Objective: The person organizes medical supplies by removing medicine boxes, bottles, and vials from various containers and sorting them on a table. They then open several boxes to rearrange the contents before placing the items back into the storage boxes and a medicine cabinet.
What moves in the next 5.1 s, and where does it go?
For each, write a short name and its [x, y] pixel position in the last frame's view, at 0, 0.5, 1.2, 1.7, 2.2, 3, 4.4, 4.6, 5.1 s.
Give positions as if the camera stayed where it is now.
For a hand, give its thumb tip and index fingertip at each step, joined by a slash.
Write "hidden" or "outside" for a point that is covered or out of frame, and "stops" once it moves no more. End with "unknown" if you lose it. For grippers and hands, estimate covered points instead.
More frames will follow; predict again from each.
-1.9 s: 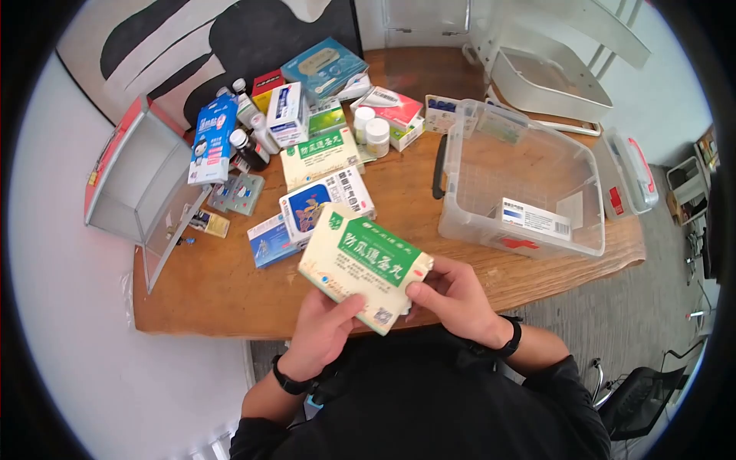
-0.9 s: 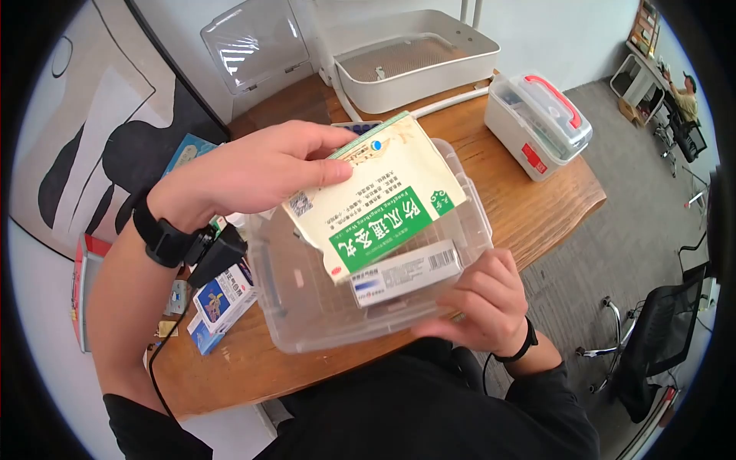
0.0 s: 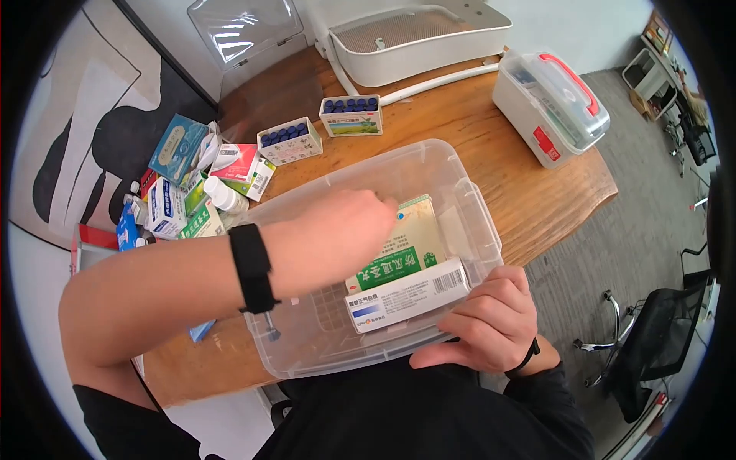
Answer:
clear plastic storage box: [374, 262] [375, 263] [376, 262] [383, 257] [389, 280] [373, 293] [342, 313] [345, 313] [337, 311]
cream and green medicine box: [397, 244] [403, 245] [387, 244] [383, 243] [376, 264] [363, 275] [332, 287] [335, 287] [319, 291]
white medicine box with barcode: [407, 296] [407, 298] [407, 292] [423, 281] [416, 306] [407, 314] [386, 331] [388, 330] [376, 331]
left hand: [368, 236]/[376, 218] [356, 250]/[367, 230] [258, 290]/[278, 240] [309, 387]/[283, 336] [276, 392]/[258, 349] [207, 316]/[179, 276] [211, 305]/[201, 276] [206, 302]/[200, 274] [203, 312]/[185, 275]
right hand: [415, 358]/[451, 325] [413, 359]/[451, 326] [473, 377]/[540, 246] [416, 316]/[445, 249] [364, 332]/[392, 269] [382, 344]/[411, 291] [360, 344]/[374, 298] [361, 342]/[373, 296] [354, 356]/[349, 298]

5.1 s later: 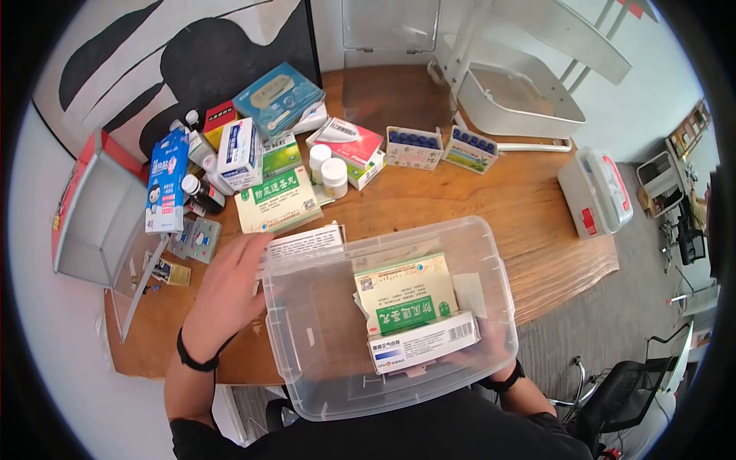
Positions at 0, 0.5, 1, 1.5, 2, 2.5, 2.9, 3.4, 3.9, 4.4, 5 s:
cream and green medicine box: [406, 294] [408, 294] [411, 293] [410, 299] [411, 297] [405, 297] [443, 264] stops
white medicine box with blue plant picture: [304, 251] [289, 240] stops
green and white children's cold medicine box: [365, 170] [365, 170] [365, 170] [356, 167] [361, 174] [404, 158] [402, 205] [418, 288] [385, 330] [418, 293] [417, 297]
red and white flat medicine box: [346, 140] [346, 140] [346, 140] [346, 140] [347, 146] [341, 156] stops
left hand: [272, 289]/[269, 240] [288, 353]/[283, 347] [304, 355]/[295, 355] [308, 356]/[303, 347] [309, 356]/[302, 347] [306, 354]/[295, 354] [261, 354]/[209, 284] [390, 351]/[393, 256] [339, 351]/[373, 294] [380, 336]/[397, 279] [382, 311]/[394, 276]
right hand: [435, 359]/[449, 305] [512, 257]/[509, 237] [398, 147]/[396, 138] [363, 184]/[369, 150] [380, 187]/[377, 142] [447, 174]/[424, 122] [497, 203]/[469, 128] [496, 291]/[459, 224] [523, 261]/[505, 157] [510, 241]/[492, 160] [480, 222]/[464, 187]

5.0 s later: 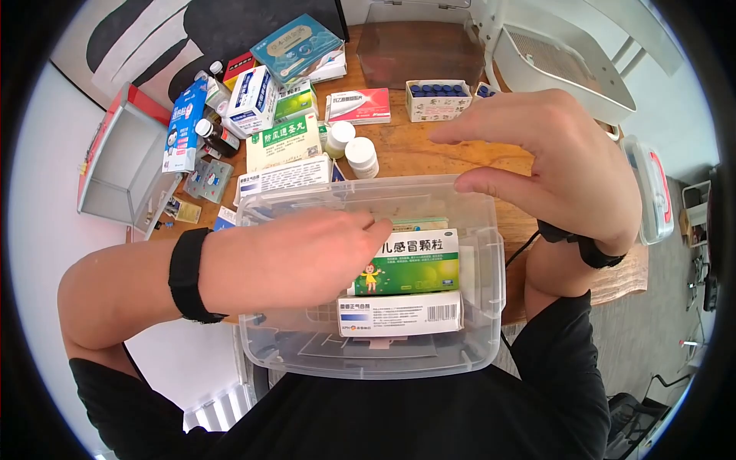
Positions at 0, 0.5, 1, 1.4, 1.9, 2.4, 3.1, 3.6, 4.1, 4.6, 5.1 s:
white medicine box with blue stripe: [252, 100] [252, 100] [252, 100] [252, 100] [252, 100] [252, 100] [252, 100] [252, 100] [254, 98] [212, 156] [307, 267]
left hand: [354, 269]/[375, 233] [343, 285]/[405, 261] [335, 290]/[401, 288] [333, 287]/[401, 276] [335, 295]/[400, 287] [344, 299]/[390, 276] [262, 296]/[250, 294] [216, 248]/[207, 232] [236, 130]/[253, 68] [207, 228]/[204, 85] [285, 305]/[316, 243]
right hand: [470, 181]/[448, 133] [464, 187]/[446, 146] [464, 189]/[446, 148] [467, 190]/[449, 152] [453, 191]/[444, 154] [453, 192]/[438, 154] [432, 186]/[429, 176] [430, 179]/[430, 166] [449, 177]/[446, 162] [437, 180]/[438, 162] [429, 186]/[431, 172]

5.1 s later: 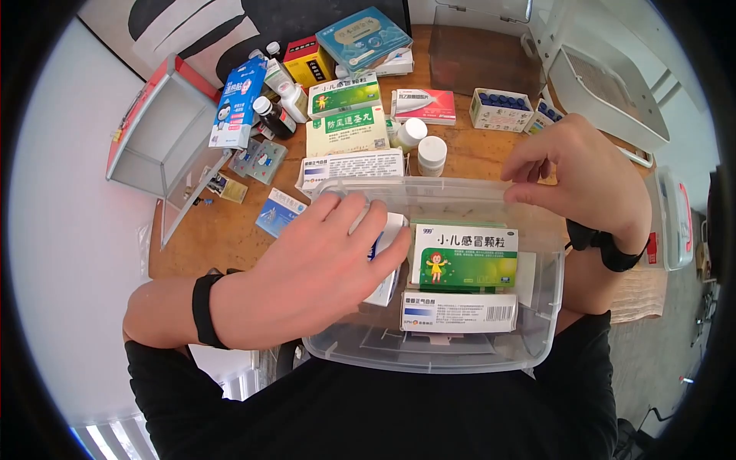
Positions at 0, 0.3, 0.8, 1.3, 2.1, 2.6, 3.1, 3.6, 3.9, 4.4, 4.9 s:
white medicine box with blue stripe: [384, 259] [386, 254] [381, 255] [376, 251] [369, 257] [370, 258] [377, 255] stops
left hand: [349, 296]/[396, 235] [349, 293]/[373, 247] [367, 272]/[371, 237] [385, 116]/[403, 99] [224, 139]/[221, 127] [261, 118]/[269, 99] [259, 129]/[270, 109] [416, 152]/[446, 140] [420, 149]/[441, 142] [407, 168]/[424, 154] [263, 134]/[269, 116]
right hand: [513, 192]/[514, 180] [518, 194]/[515, 179] [516, 191]/[516, 178] [532, 134]/[539, 106] [520, 229]/[515, 191] [490, 388]/[537, 312] [465, 373]/[502, 338] [470, 367]/[505, 349] [470, 366]/[505, 352] stops

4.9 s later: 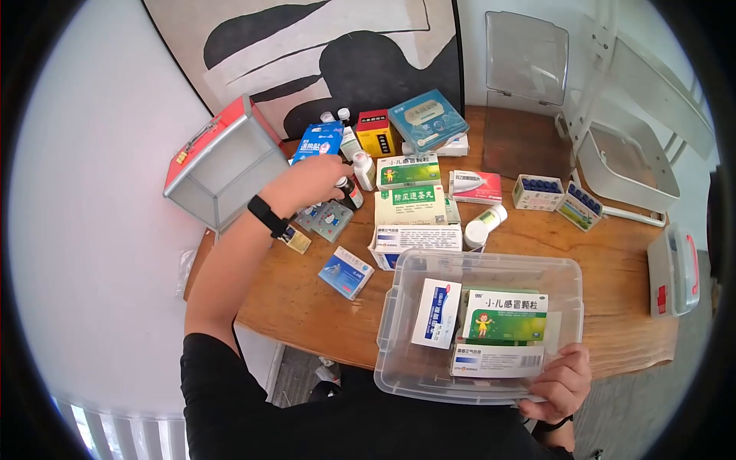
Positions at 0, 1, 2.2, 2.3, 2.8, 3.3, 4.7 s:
clear plastic storage box: [478, 327] [479, 329] [481, 329] [483, 329] [481, 329] [480, 330] [464, 321]
white medicine box with barcode: [497, 361] [497, 359] [497, 359] [498, 359] [496, 359] [496, 359] [480, 359]
green and white children's cold medicine box: [504, 317] [503, 315] [505, 316] [506, 316] [502, 315] [504, 315] [483, 315]
dark bottle with white cap: [348, 192] hidden hidden [431, 365] [422, 359] [425, 360] [428, 361]
left hand: [338, 196]/[344, 181] [404, 378]/[432, 361] [407, 370]/[419, 358] [405, 369]/[421, 354] [383, 411]/[396, 344] [384, 395]/[392, 349] [367, 367]/[368, 319]
right hand: [507, 404]/[536, 392] [506, 404]/[535, 387] [506, 404]/[536, 388] [505, 404]/[536, 388] [506, 403]/[533, 389] [506, 403]/[535, 388] [533, 392]/[544, 385]

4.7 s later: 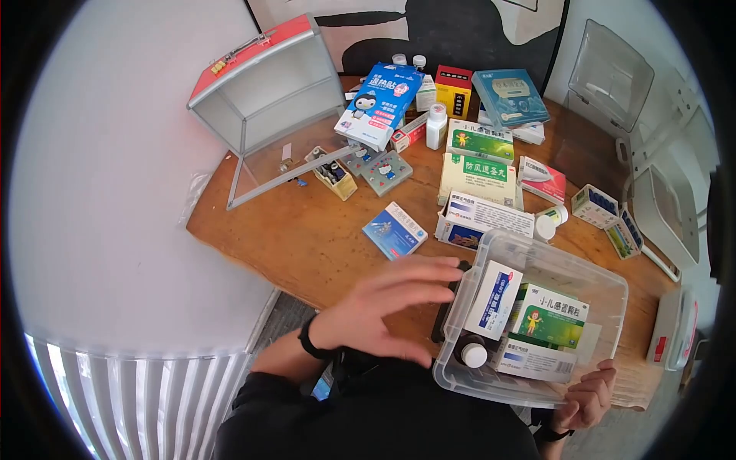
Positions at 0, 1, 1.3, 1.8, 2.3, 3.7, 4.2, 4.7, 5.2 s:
clear plastic storage box: [531, 320] [533, 323] [534, 326] [542, 326] [552, 340] [533, 329] [544, 331] [544, 332] [538, 329]
white medicine box with barcode: [535, 361] [537, 361] [541, 360] [549, 361] [554, 376] [540, 366] stops
green and white children's cold medicine box: [550, 317] [552, 317] [556, 320] [565, 320] [573, 337] [578, 331] [582, 334] [590, 327] hidden
white medicine box with blue stripe: [493, 299] [494, 300] [498, 300] [515, 305] [528, 318] hidden hidden hidden hidden
dark bottle with white cap: [471, 351] [471, 349] [473, 350] [491, 354] [500, 366] hidden [489, 358] [490, 359] [478, 356]
small blue medicine box: [394, 231] [401, 241] [410, 241] [413, 255] [436, 257] [577, 339] [576, 335] [585, 340] [590, 338]
left hand: [434, 358]/[454, 304] [387, 267]/[404, 220] [399, 270]/[411, 218] [394, 286]/[416, 226] [419, 338]/[441, 294] [520, 350]/[560, 315] [528, 342]/[555, 311] [540, 351]/[563, 319] [548, 349]/[572, 320]
right hand: [571, 401]/[572, 396] [563, 399]/[568, 395] [556, 398]/[567, 394] [548, 400]/[570, 394] [565, 415]/[578, 408] [529, 407]/[562, 402] stops

